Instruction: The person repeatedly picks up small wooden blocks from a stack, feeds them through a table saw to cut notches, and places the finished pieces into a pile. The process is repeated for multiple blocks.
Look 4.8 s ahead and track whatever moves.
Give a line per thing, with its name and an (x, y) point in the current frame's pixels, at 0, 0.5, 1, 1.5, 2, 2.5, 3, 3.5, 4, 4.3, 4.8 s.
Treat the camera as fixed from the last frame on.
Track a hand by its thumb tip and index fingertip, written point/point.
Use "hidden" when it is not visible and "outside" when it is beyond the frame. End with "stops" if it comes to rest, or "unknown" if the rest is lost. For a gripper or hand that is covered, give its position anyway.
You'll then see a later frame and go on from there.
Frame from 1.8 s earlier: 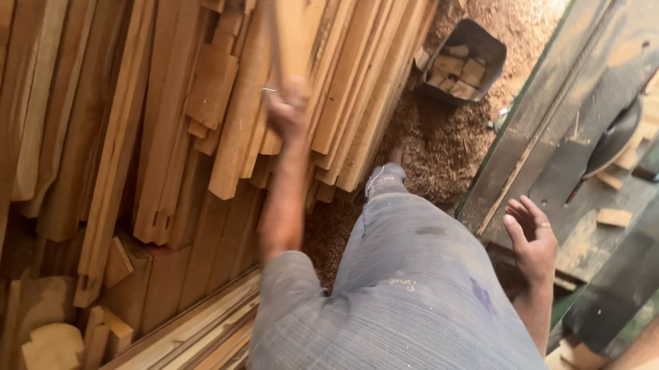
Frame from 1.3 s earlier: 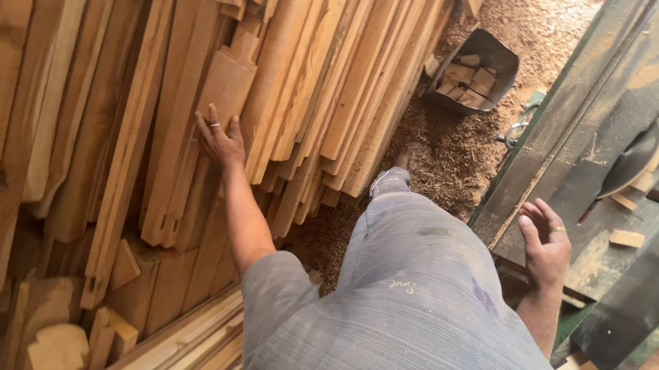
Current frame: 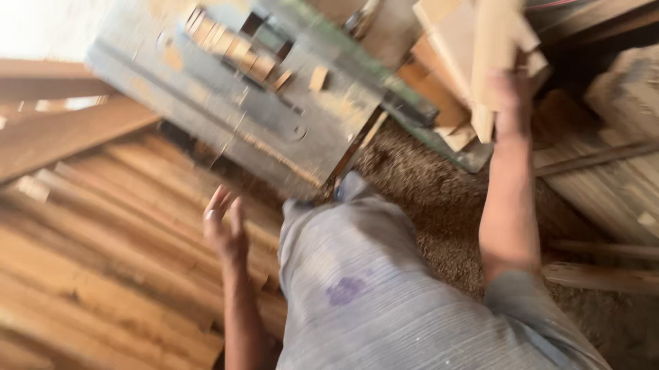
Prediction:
tenoned wooden block with dark grain line: (496, 57) (333, 149) (281, 164) (277, 147) (277, 136) (276, 133) (272, 129) (274, 124) (284, 150) (275, 142) (260, 140)
left hand: (238, 198)/(221, 186) (315, 206)/(303, 185) (241, 196)/(254, 187) (235, 184)/(245, 175) (232, 176)/(242, 169) (230, 173)/(240, 168) (226, 168)/(231, 165) (231, 173)/(231, 167) (270, 191)/(263, 185) (264, 180)/(265, 175) (263, 187)/(265, 181)
right hand: (487, 78)/(502, 38) (357, 164)/(329, 135) (317, 176)/(329, 171) (285, 154)/(262, 155) (281, 150)/(260, 146) (279, 148)/(258, 145) (278, 136)/(257, 142) (282, 130)/(258, 137) (294, 169)/(273, 147) (291, 191)/(279, 155) (283, 192)/(274, 163)

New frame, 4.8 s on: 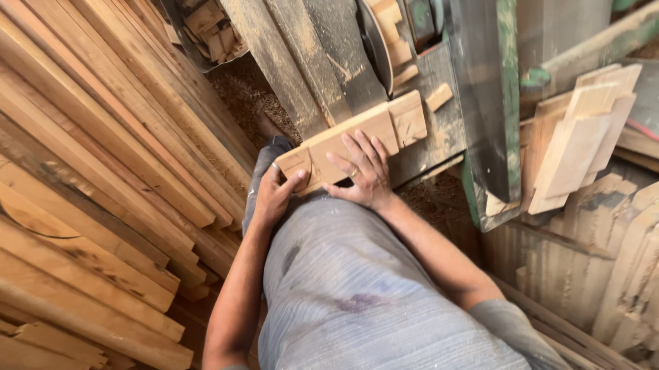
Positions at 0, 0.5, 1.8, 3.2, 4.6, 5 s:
tenoned wooden block with dark grain line: (351, 142) (350, 141) (356, 141) (384, 157) (393, 142) (394, 138)
left hand: (303, 172)/(300, 160) (301, 171)/(299, 161) (302, 164)/(303, 154) (319, 181)/(322, 184) (321, 165)/(322, 167) (325, 168)/(328, 168)
right hand: (323, 187)/(329, 153) (324, 183)/(328, 152) (370, 154)/(341, 142) (386, 198)/(379, 195) (398, 163)/(383, 153) (396, 160)/(381, 152)

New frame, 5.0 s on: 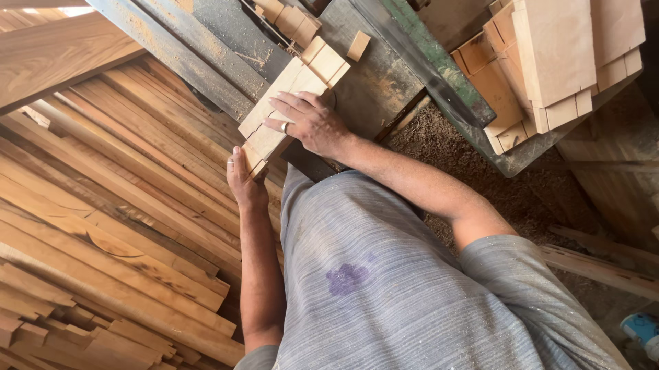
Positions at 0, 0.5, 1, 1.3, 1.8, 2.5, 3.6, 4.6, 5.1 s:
tenoned wooden block with dark grain line: (289, 103) (285, 102) (281, 115) (260, 144) (195, 146) (188, 142) (174, 132) (110, 198) (68, 263)
left hand: (234, 150)/(246, 151) (230, 147)/(238, 146) (237, 152)/(249, 151) (252, 170)/(260, 169) (259, 158)/(262, 161) (262, 162)/(261, 158) (244, 156)/(252, 155) (221, 177)/(224, 171) (170, 229)/(167, 225)
right hand: (287, 121)/(265, 119) (285, 116)/(260, 114) (288, 119)/(267, 120) (296, 147)/(271, 135) (290, 184)/(262, 142) (288, 178)/(266, 138) (295, 150)/(260, 145) (263, 189)/(241, 168) (267, 183)/(256, 164)

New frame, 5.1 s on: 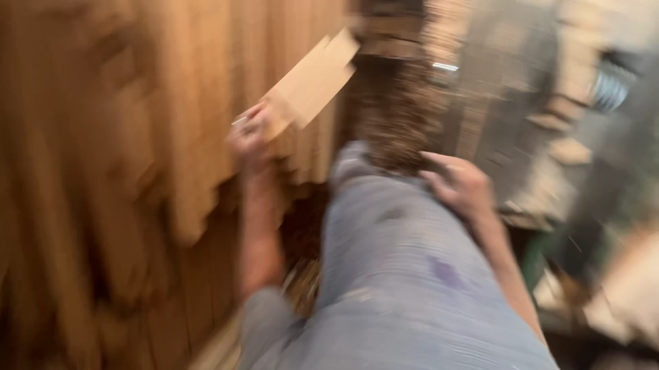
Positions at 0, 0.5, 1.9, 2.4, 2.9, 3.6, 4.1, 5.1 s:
tenoned wooden block with dark grain line: (307, 84) (67, 110) (182, 196) stops
small wooden offcut: (569, 152) (569, 152) (440, 162) hidden hidden hidden hidden hidden
bunch of wood scraps: hidden (603, 13) (603, 13) (603, 13) (563, 26) outside outside (394, 6)
left hand: (263, 111)/(260, 104) (108, 167)/(109, 157) (433, 135)/(440, 138) (506, 5)/outside (551, 30)/outside outside (547, 8)/outside outside
right hand: (424, 175)/(429, 154) (411, 174)/(415, 153) (467, 171)/(473, 159) (642, 189)/(645, 188) (614, 184)/(619, 191) (614, 183)/(621, 190) (613, 187)/(615, 192) (601, 185)/(596, 189)

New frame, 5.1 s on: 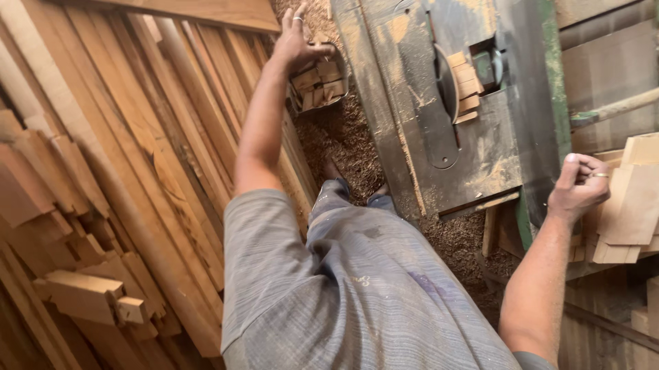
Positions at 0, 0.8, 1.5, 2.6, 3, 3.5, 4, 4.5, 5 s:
pale tenoned wooden block: (632, 203) (626, 176) (592, 198) (377, 160) (383, 144) (385, 139) (386, 136) (390, 139) (368, 160)
left hand: (333, 51)/(303, 5) (314, 193)/(308, 199) (386, 225)/(391, 179) (305, 158)/(316, 156) (307, 146)/(318, 145) (309, 140)/(318, 140) (310, 138)/(320, 138) (319, 145)/(315, 138) (295, 173)/(312, 167)
right hand: (574, 157)/(574, 162) (603, 157)/(612, 162) (552, 215)/(540, 190) (386, 164)/(367, 155) (388, 150)/(370, 142) (392, 148)/(377, 135) (392, 144)/(375, 133) (397, 142)/(375, 138) (367, 174)/(361, 142)

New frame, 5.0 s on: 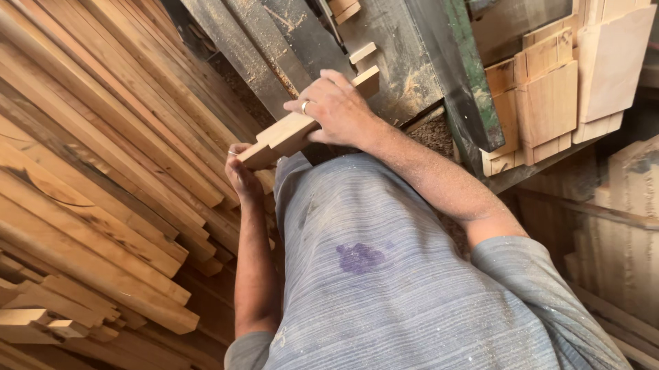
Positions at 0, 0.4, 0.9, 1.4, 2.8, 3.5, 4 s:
pale tenoned wooden block: (304, 121) (302, 106) (300, 110) (297, 106) (280, 95) (270, 123) (324, 117)
left hand: (232, 163)/(252, 146) (246, 131)/(260, 139) (249, 140)/(263, 141) (249, 133)/(261, 135) (219, 119)/(245, 126) (201, 132)/(233, 126) (303, 166)/(290, 129)
right hand: (310, 137)/(289, 104) (299, 142)/(283, 113) (298, 156)/(279, 129) (297, 134)/(279, 120) (297, 105)/(258, 100) (295, 142)/(278, 109) (332, 133)/(330, 132)

